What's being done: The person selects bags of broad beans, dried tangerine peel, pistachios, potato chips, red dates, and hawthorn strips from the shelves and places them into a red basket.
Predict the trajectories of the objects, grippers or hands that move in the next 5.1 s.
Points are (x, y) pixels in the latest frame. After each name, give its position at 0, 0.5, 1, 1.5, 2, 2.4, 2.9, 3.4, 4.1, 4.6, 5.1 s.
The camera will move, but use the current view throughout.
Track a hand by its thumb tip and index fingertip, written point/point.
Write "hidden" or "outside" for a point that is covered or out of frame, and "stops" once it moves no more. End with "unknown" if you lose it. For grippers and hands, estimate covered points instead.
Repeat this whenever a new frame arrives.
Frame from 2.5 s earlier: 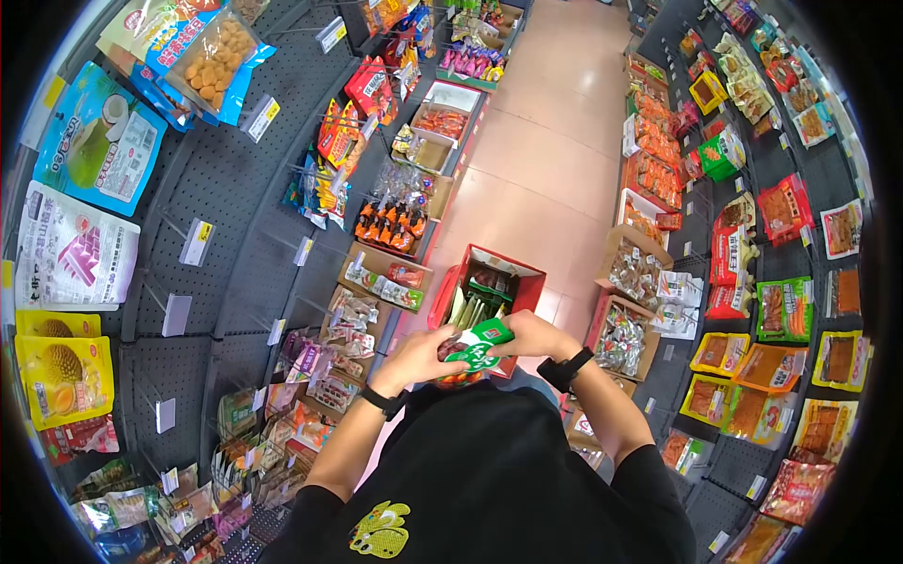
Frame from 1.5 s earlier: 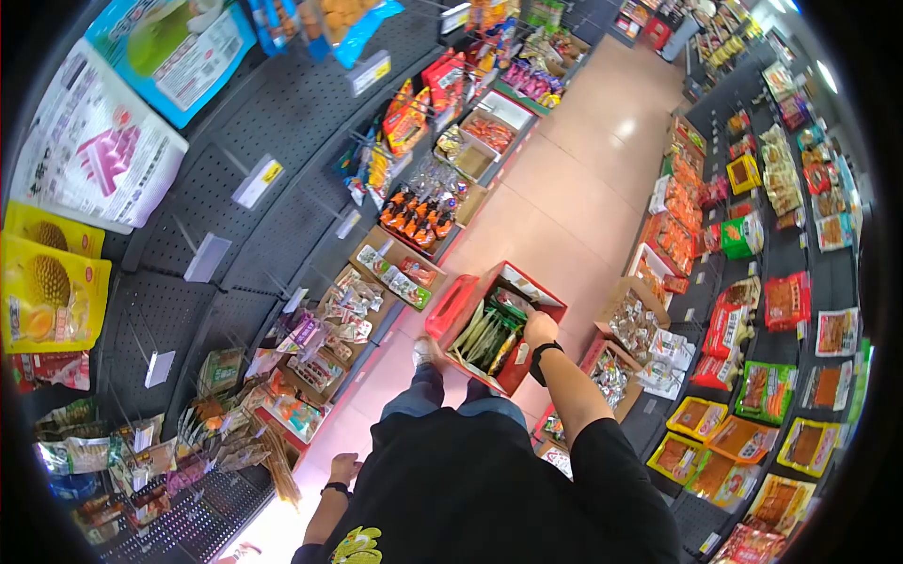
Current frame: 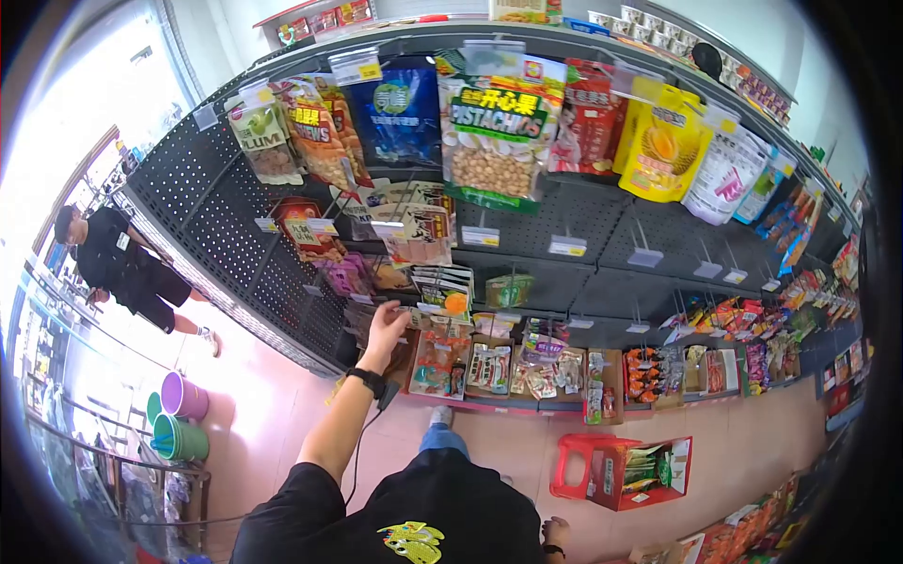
cream hawthorn strip bag: (420, 237) (420, 232) (411, 250) (398, 279) (351, 283) (335, 290) (335, 291) (340, 284) (427, 297) hidden hidden
cream hawthorn strip bag: (416, 197) (416, 197) (416, 197) (416, 197) (416, 197) (415, 207) (400, 236) (373, 264) (453, 318) (582, 455) (639, 487)
left hand: (408, 315)/(401, 304) (404, 253)/(400, 234) (396, 266)/(397, 258) (383, 294)/(386, 280) (348, 301)/(345, 290) (334, 309)/(330, 300) (333, 310)/(328, 304) (349, 305)/(347, 297) (442, 324)/(446, 319) (557, 444)/(561, 435) (611, 485)/(612, 478)
right hand: (550, 521)/(551, 516) (498, 352)/(500, 347) (430, 279)/(453, 258) (417, 307)/(431, 298) (435, 253)/(453, 239) (430, 224)/(443, 218) (430, 251)/(437, 242) (410, 272)/(418, 265) (474, 340)/(501, 335) (566, 477)/(582, 464) (620, 502)/(624, 496)

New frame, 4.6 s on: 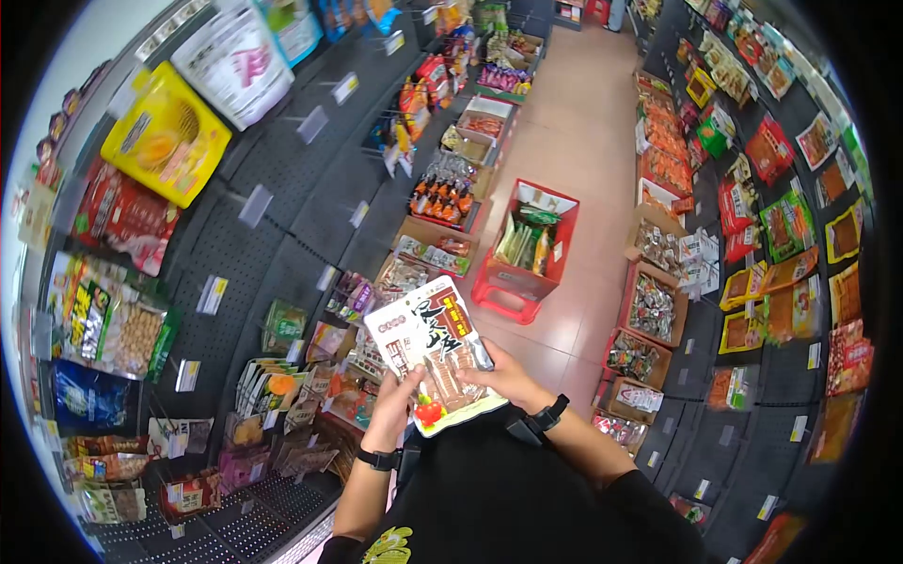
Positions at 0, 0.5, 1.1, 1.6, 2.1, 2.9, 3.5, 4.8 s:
cream hawthorn strip bag: (435, 354) (524, 277) (541, 209) (545, 217) (548, 211) (542, 214) (538, 216) (519, 186)
left hand: (418, 369)/(417, 354) (506, 309)/(502, 300) (530, 233)/(525, 230) (532, 245)/(516, 245) (532, 229)/(513, 212) (528, 232)/(514, 221) (530, 234)/(514, 228) (519, 212)/(512, 201)
right hand: (457, 375)/(456, 345) (534, 302)/(533, 290) (560, 261)/(570, 264) (555, 248)/(559, 248) (542, 232)/(546, 220) (542, 227)/(558, 223) (542, 235)/(556, 235) (534, 213)/(546, 203)

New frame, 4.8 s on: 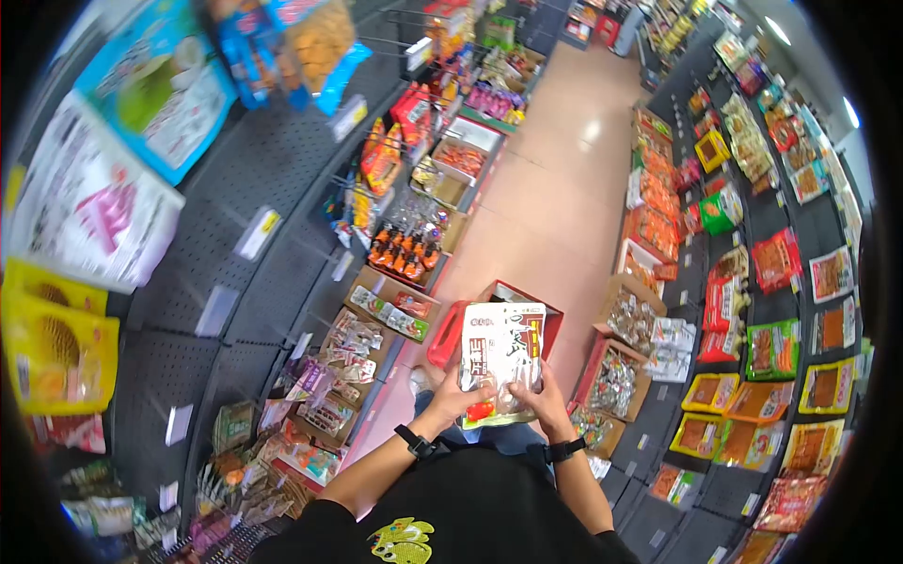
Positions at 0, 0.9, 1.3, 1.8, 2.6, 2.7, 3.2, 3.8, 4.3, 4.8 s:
cream hawthorn strip bag: hidden (359, 531) (299, 554) hidden hidden hidden hidden (229, 558) outside outside
cream hawthorn strip bag: (501, 361) (381, 518) (306, 545) (239, 555) (240, 547) (240, 547) (243, 547) (240, 549) (222, 556) (208, 559)
left hand: (494, 391)/(489, 362) (383, 559)/(359, 539) outside/(303, 559) outside/(236, 563) outside/(207, 561) outside/(206, 560) (193, 549)/(191, 543) (196, 549)/(189, 543) outside/(236, 562) outside
right hand: (511, 387)/(528, 357) (410, 524)/(396, 500) (330, 554)/(315, 534) outside/(242, 547) (256, 562)/(239, 543) (255, 563)/(239, 542) (260, 563)/(245, 542) (257, 561)/(246, 543) outside/(227, 552) outside/(213, 551)

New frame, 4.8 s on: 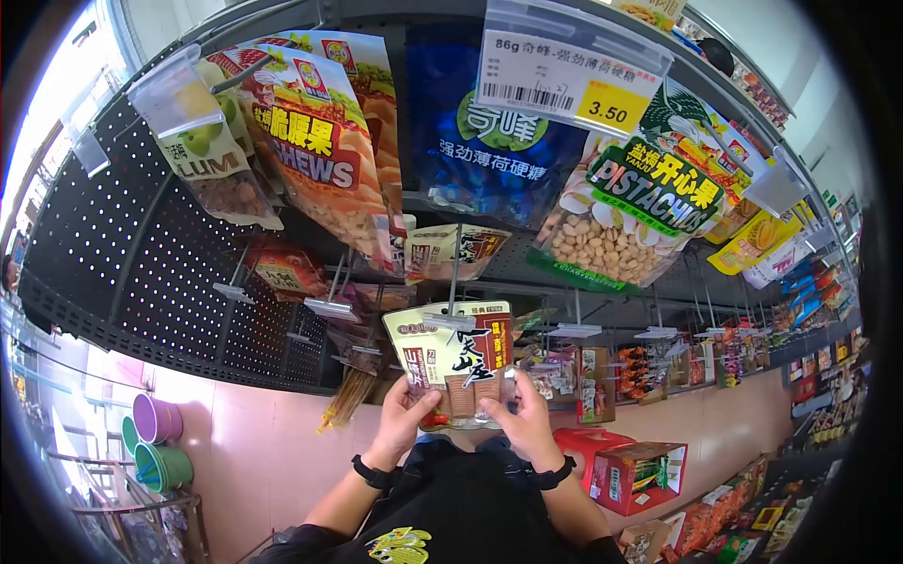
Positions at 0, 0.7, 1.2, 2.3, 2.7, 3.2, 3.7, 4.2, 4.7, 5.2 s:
green red date bag: hidden hidden hidden (659, 470) (659, 470) (659, 470) (660, 470) (684, 475) (669, 498) (632, 491)
cream hawthorn strip bag: (456, 364) (455, 354) (453, 279) (453, 268) stops
left hand: (437, 394)/(434, 376) (435, 381)/(431, 368) (434, 309)/(431, 299) (498, 443)/(494, 435) (472, 485)/(467, 482) (574, 435)/(568, 437) (607, 445)/(602, 444) (665, 473)/(668, 461) (670, 504)/(678, 490) (650, 509)/(644, 497)
right hand: (484, 402)/(496, 373) (486, 398)/(498, 367) (541, 421)/(553, 401) (610, 499)/(617, 491) (630, 512)/(633, 508) (652, 493)/(654, 493) (669, 479)/(677, 475) (699, 487)/(703, 486) (705, 499)/(708, 495) (650, 480)/(651, 478)

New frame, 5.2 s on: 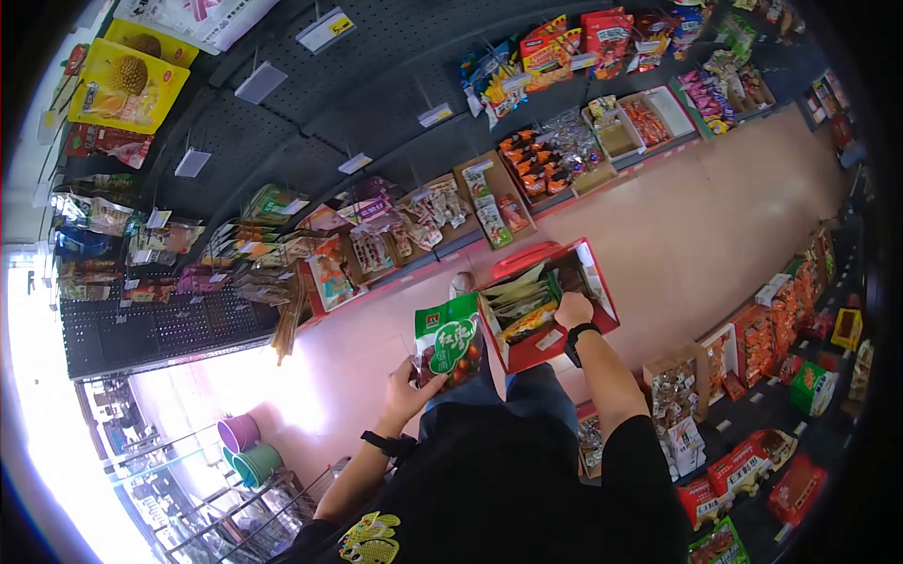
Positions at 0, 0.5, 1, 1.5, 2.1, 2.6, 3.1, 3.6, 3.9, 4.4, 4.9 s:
green red date bag: (447, 343) (435, 311) (421, 235) (338, 340) (246, 334) (192, 290) stops
green red date bag: (560, 289) (578, 273) (464, 315) (326, 387) (243, 358) (188, 296) (180, 282) (166, 271) (162, 269) (159, 265) (174, 229)
left hand: (444, 376)/(432, 354) (421, 338)/(415, 322) (387, 258)/(393, 233) (307, 350)/(333, 357) (231, 353)/(243, 351) (184, 311)/(194, 295) (188, 301)/(193, 289) (191, 301)/(195, 290) (189, 301)/(193, 289) (192, 301)/(196, 291) (192, 308)/(197, 296)
right hand: (559, 308)/(565, 303) (587, 292)/(589, 290) (502, 356)/(500, 355) (371, 359)/(366, 355) (252, 319)/(259, 314) (193, 317)/(205, 290) (187, 299)/(195, 274) (175, 287)/(180, 262) (170, 283)/(176, 259) (167, 276)/(172, 253) (176, 230)/(182, 207)

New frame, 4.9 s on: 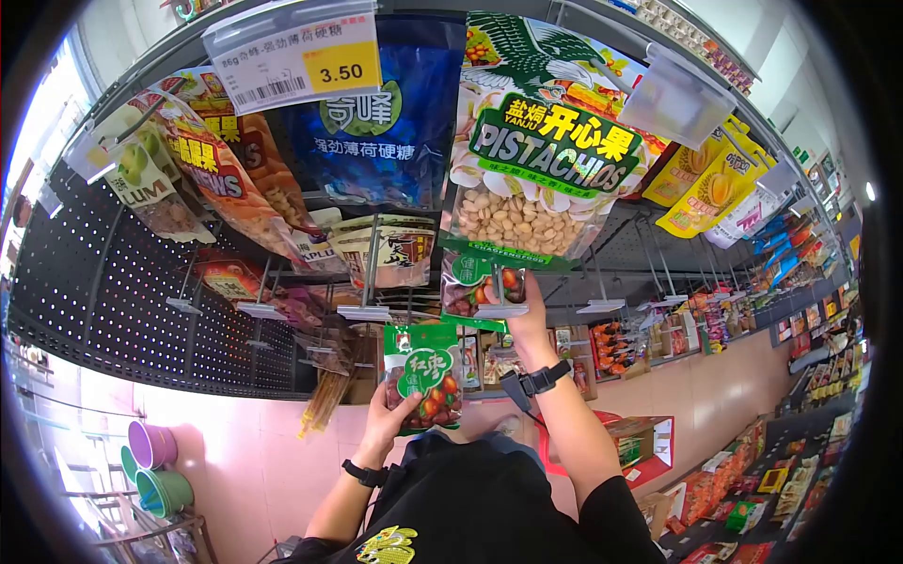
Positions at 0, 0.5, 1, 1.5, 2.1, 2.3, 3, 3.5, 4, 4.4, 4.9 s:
green red date bag: (422, 376) (442, 376) (485, 348) (486, 347) (487, 340) (485, 328) (466, 269) (441, 258) stops
green red date bag: (484, 286) (473, 258) (473, 258) (473, 258) (473, 258) (473, 258) (473, 258) (473, 258) hidden hidden hidden
green red date bag: hidden hidden hidden hidden hidden hidden hidden hidden (630, 443) (630, 443) (673, 437)
left hand: (419, 396)/(409, 376) (431, 402)/(423, 374) (470, 377)/(463, 346) (473, 368)/(465, 341) (475, 362)/(467, 336) (475, 344)/(468, 322) (458, 302)/(448, 277) (449, 338)/(438, 330) (506, 442)/(502, 441) (525, 443)/(519, 441) (581, 436)/(578, 430)
right hand: (491, 291)/(505, 268) (500, 370)/(502, 349) (500, 401)/(515, 360) (506, 393)/(524, 358) (513, 389)/(531, 357) (515, 384)/(534, 352) (567, 429)/(575, 417) (601, 454)/(604, 447) (651, 457)/(654, 454) (633, 458)/(632, 455) (675, 457)/(676, 452)

